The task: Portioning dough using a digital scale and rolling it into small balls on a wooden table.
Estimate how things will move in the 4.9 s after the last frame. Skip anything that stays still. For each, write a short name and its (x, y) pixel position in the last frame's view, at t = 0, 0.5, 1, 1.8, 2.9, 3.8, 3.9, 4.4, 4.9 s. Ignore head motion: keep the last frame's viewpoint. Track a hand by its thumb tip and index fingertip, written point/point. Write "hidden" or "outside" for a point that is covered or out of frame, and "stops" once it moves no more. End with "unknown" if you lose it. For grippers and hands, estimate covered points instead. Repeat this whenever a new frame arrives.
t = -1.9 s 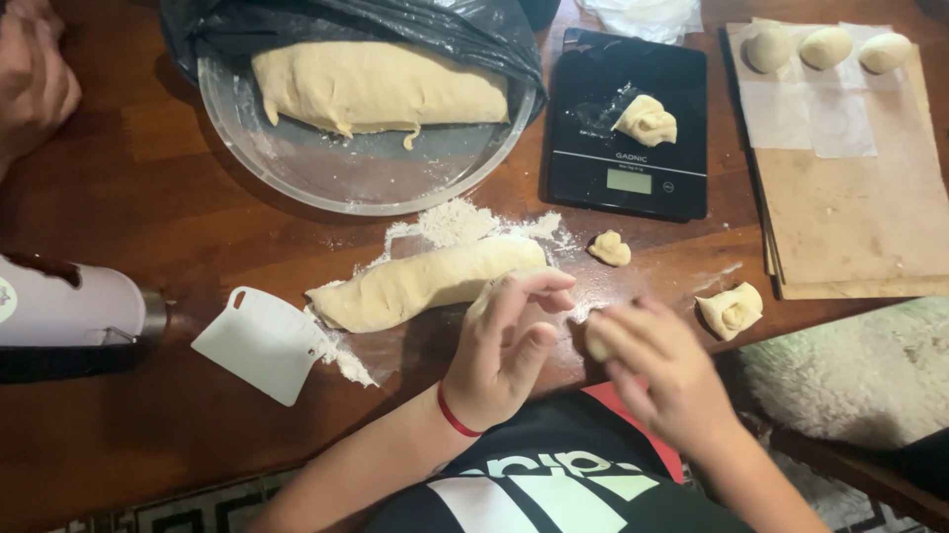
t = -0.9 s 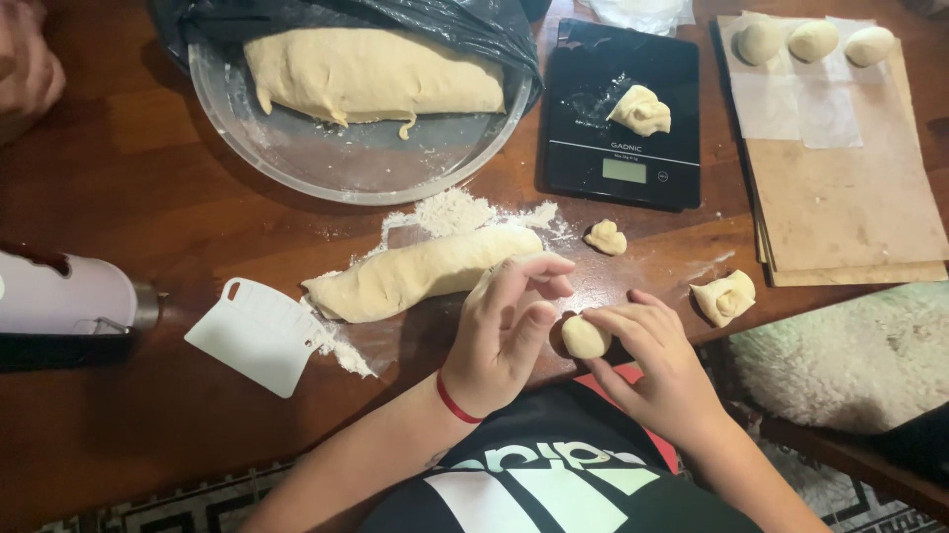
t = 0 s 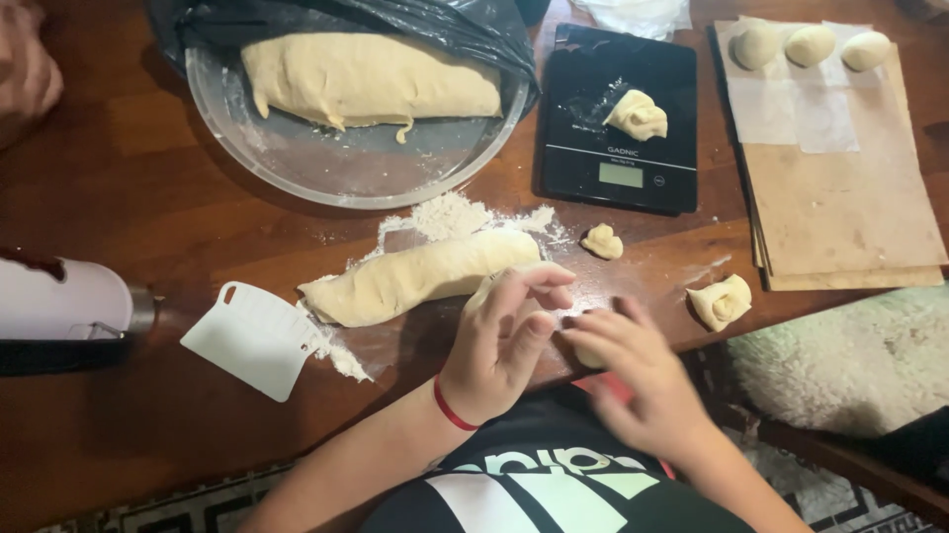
small dough ball: (590, 351) (611, 338) (615, 326) (607, 329) (743, 280) (768, 109) (774, 104) stops
small dough portion: (719, 302) (719, 302) (719, 302) (719, 302) (719, 302) (719, 302) (719, 302) (728, 271) (582, 305)
left hand: (544, 320)/(570, 279) (553, 314)/(576, 279) (557, 309)/(580, 280) (560, 313)/(583, 283) (551, 304)/(573, 280) (539, 280)/(557, 272) (548, 280)/(566, 274) (558, 300)/(579, 276) (565, 301)/(578, 271)
right hand: (581, 381)/(565, 335) (626, 354)/(610, 321) (622, 341)/(636, 304) (641, 340)/(620, 290) (794, 297)/(755, 246) (794, 138)/(821, 75) (794, 202)/(800, 172) (732, 301)/(751, 251) (573, 322)/(571, 284)

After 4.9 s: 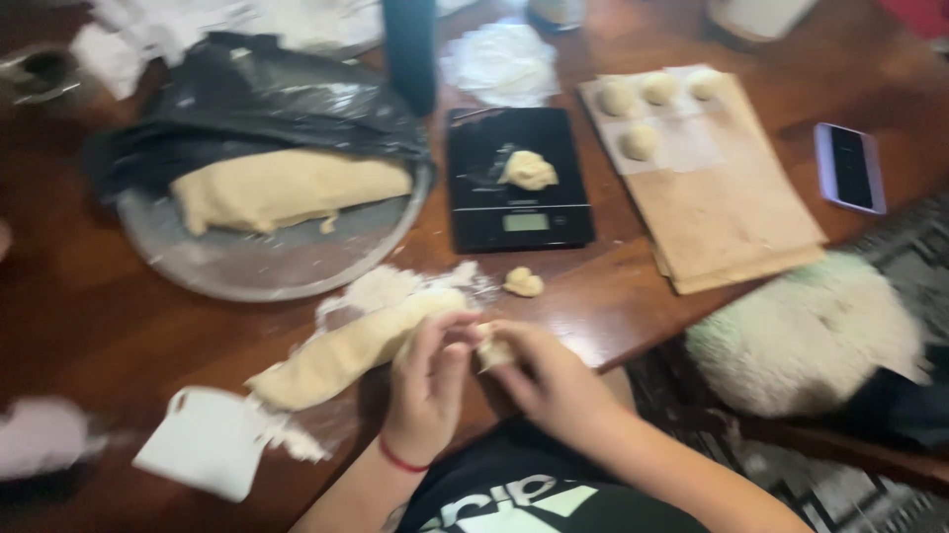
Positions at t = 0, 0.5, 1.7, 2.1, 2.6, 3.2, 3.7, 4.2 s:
small dough portion: (494, 348) (507, 353) (482, 359) (493, 356) (494, 363) (507, 337) (492, 361) (493, 370)
left hand: (456, 349)/(475, 320) (505, 363)/(497, 336) (490, 352)/(505, 335) (501, 350)/(508, 346) (497, 350)/(508, 341) (484, 345)/(484, 316) (486, 352)/(505, 325) (493, 350)/(507, 336)
right hand: (494, 364)/(486, 331) (534, 329)/(525, 328) (480, 402)/(494, 351) (499, 377)/(520, 345) (498, 390)/(511, 352) (525, 371)/(525, 337) (498, 394)/(503, 361) (506, 397)/(500, 357)

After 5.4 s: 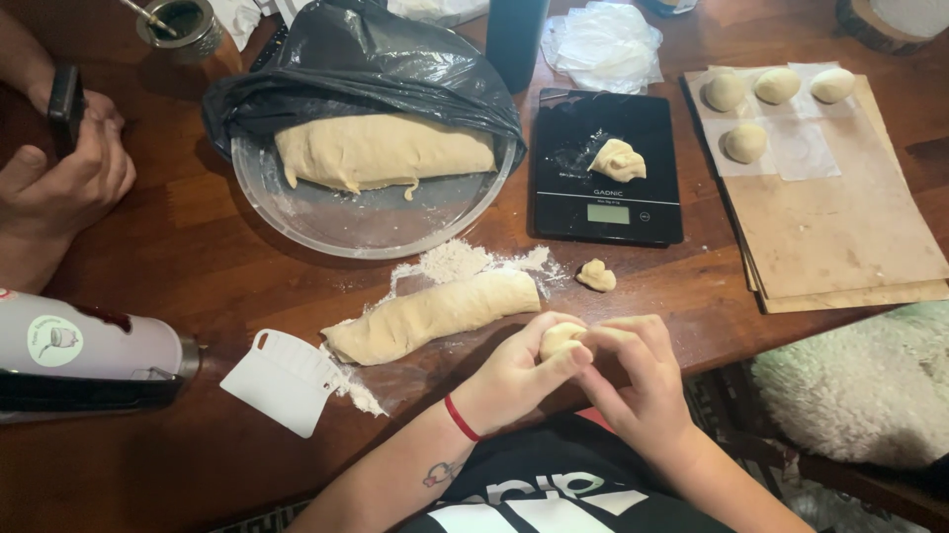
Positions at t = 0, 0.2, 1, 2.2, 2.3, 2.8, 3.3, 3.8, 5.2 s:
small dough portion: (562, 345) (562, 351) (548, 358) (553, 359) (562, 377) (600, 350) (597, 339) (594, 350) (576, 368)
left hand: (585, 352)/(585, 334) (567, 328)/(584, 336) (559, 327)/(577, 343) (585, 366)/(602, 329) (570, 352)/(596, 353) (503, 341)/(531, 282) (508, 332)/(531, 285) (512, 331)/(536, 294) (510, 327)/(544, 301)
right hand: (577, 364)/(590, 337) (572, 381)/(583, 340) (568, 376)/(595, 340) (580, 352)/(542, 384) (577, 351)/(535, 365) (605, 374)/(615, 328) (597, 347)/(590, 310) (578, 372)/(602, 304) (581, 387)/(563, 349)

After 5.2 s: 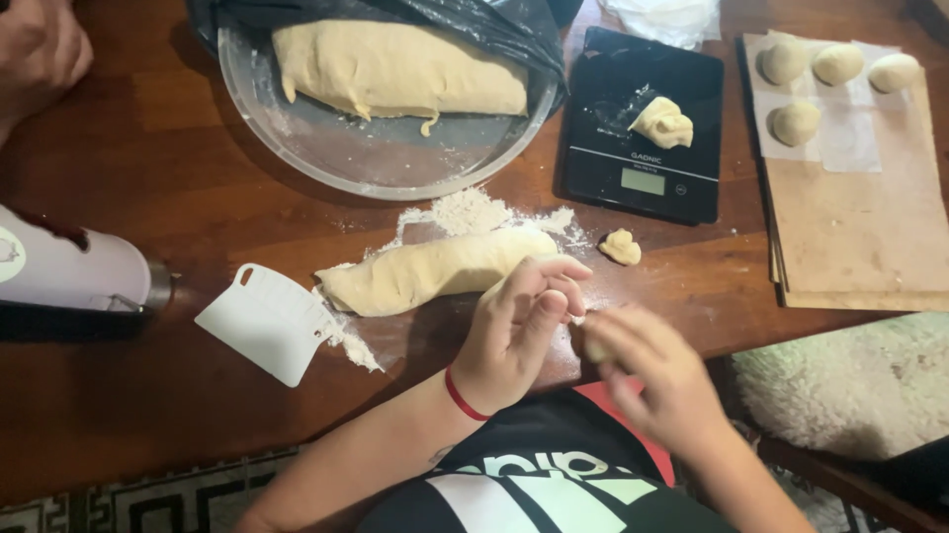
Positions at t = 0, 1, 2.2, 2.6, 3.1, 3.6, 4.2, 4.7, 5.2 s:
small dough portion: (598, 345) (622, 331) (638, 333) (634, 337) (631, 333) (631, 321) stops
small dough portion: (663, 123) (663, 123) (663, 123) (663, 123) (663, 123) (663, 123) (673, 68) (596, 211) (575, 294)
left hand: (554, 299)/(586, 273) (570, 305)/(592, 281) (611, 327)/(623, 309) (621, 350)/(643, 314) (638, 364)/(653, 304) (550, 374)/(537, 336) (539, 376)/(525, 335) (546, 336)/(522, 293) (583, 313)/(567, 288)
right hand: (599, 365)/(587, 324) (606, 352)/(635, 298) (681, 349)/(681, 316) (664, 357)/(675, 328) (644, 363)/(671, 315) (702, 253)/(700, 208) (674, 67)/(682, 57) (629, 197)/(623, 179) (591, 319)/(587, 273)

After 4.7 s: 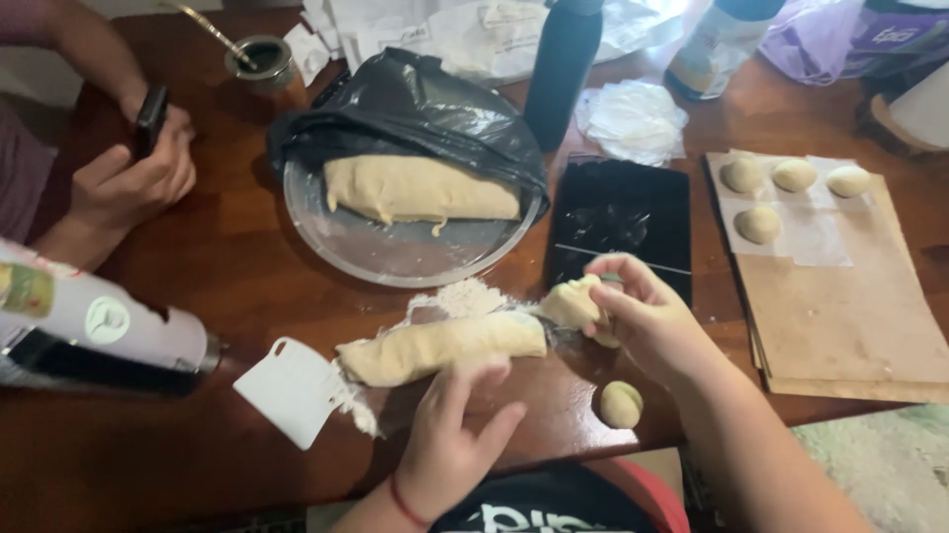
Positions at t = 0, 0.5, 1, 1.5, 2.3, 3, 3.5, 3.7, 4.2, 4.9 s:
small dough portion: (574, 302) (553, 375) (555, 388) (549, 408) (540, 414) (546, 382) (525, 399) (534, 398) (539, 404) (524, 406)
left hand: (520, 409)/(499, 370) (552, 390)/(541, 367) (539, 389)/(535, 376) (565, 425)/(571, 403) (549, 408)/(565, 378) (539, 414)/(533, 357) (522, 389)/(534, 358) (532, 408)/(548, 379) (531, 423)/(536, 363) (536, 394)/(553, 386)
right hand: (596, 291)/(592, 276) (563, 397)/(561, 356) (574, 418)/(574, 393) (561, 444)/(580, 413) (553, 452)/(555, 417) (582, 424)/(582, 402) (561, 441)/(555, 405) (564, 425)/(573, 405) (593, 425)/(587, 406) (536, 445)/(558, 403)

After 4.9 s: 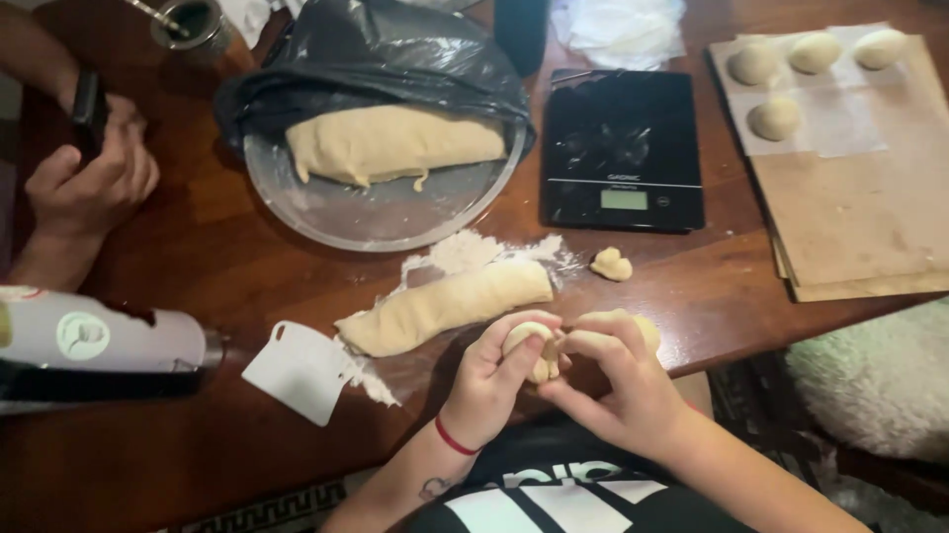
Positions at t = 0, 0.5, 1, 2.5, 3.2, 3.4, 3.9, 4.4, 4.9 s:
small dough portion: (532, 351) (532, 346) (537, 353) (502, 346) (519, 363) (501, 382) (517, 361) (515, 369) (509, 385)
left hand: (540, 338)/(559, 327) (531, 339)/(552, 336) (541, 349)/(558, 343) (490, 314)/(518, 325) (523, 404)/(480, 301) (516, 392)/(523, 362) (508, 398)/(476, 343) (478, 373)/(487, 363) (481, 394)/(473, 398)
right hand: (549, 388)/(565, 343) (549, 373)/(568, 343) (548, 370)/(563, 341) (637, 280)/(640, 247) (541, 362)/(509, 354) (534, 368)/(501, 377) (533, 383)/(522, 338) (543, 377)/(535, 344) (543, 379)/(516, 349)

